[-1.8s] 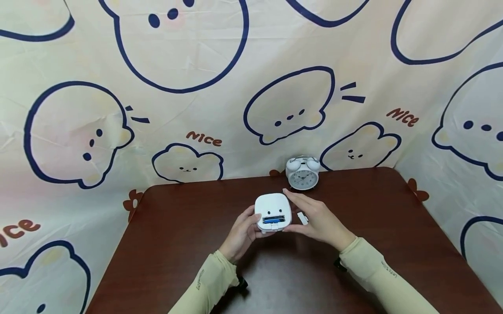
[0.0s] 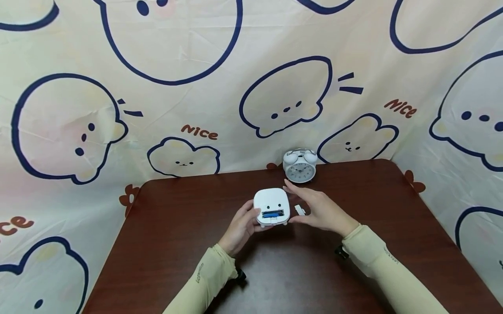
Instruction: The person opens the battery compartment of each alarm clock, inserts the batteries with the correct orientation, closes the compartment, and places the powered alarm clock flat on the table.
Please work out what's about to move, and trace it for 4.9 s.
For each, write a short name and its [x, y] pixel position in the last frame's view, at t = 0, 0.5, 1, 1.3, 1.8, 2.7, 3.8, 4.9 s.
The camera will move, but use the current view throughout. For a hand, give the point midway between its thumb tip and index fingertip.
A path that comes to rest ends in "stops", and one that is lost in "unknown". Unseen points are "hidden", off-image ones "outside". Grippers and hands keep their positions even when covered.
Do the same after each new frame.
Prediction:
white battery cover: [300, 210] [300, 210] [300, 212] [300, 212] [301, 213] [305, 215] [302, 196] [300, 197]
right hand: [283, 202] [298, 211] [294, 214] [295, 214] [296, 214] [299, 212] [296, 196] [297, 198]

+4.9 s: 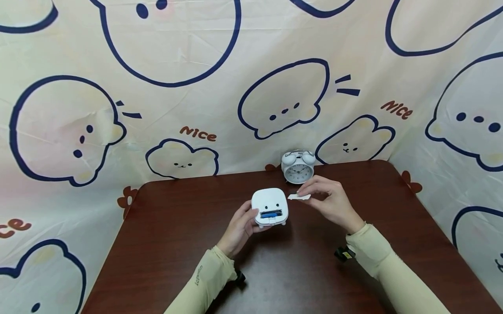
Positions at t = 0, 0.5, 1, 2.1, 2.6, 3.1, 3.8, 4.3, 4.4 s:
white battery cover: [299, 197] [298, 198] [296, 200] [290, 205] [280, 212] [272, 216] [269, 216] stops
right hand: [295, 198] [292, 200] [291, 202] [289, 210] [278, 219] [271, 223] [267, 221] stops

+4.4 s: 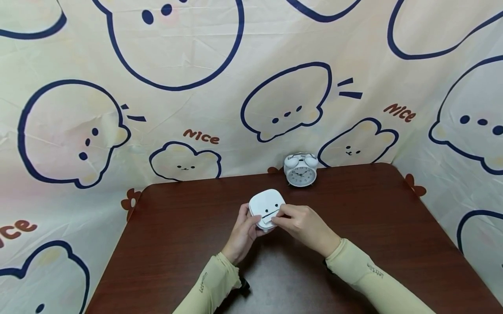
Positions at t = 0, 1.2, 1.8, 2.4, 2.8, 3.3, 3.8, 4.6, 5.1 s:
right hand: [269, 222] [270, 220] [271, 221] [271, 219] [271, 219] [273, 219] [270, 217] [265, 208] [266, 207]

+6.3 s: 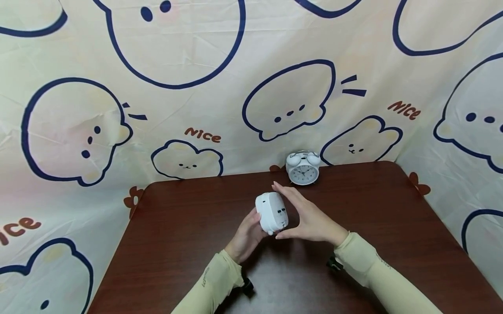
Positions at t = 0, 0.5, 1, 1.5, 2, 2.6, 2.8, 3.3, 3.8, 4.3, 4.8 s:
right hand: [269, 210] [265, 216] [267, 214] [267, 212] [266, 212] [272, 206] [273, 205] [276, 204] [280, 202] [279, 204] [276, 200]

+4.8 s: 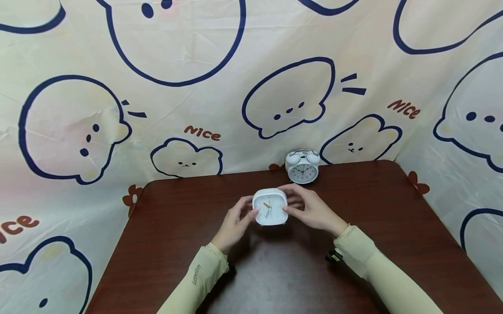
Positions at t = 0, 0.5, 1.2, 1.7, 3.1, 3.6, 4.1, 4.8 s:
white square alarm clock: [270, 207] [263, 193] [258, 176] [258, 174] [259, 180] stops
left hand: [254, 205] [247, 193] [243, 174] [245, 173] [245, 177] stops
right hand: [275, 200] [267, 189] [261, 172] [261, 170] [261, 175] stops

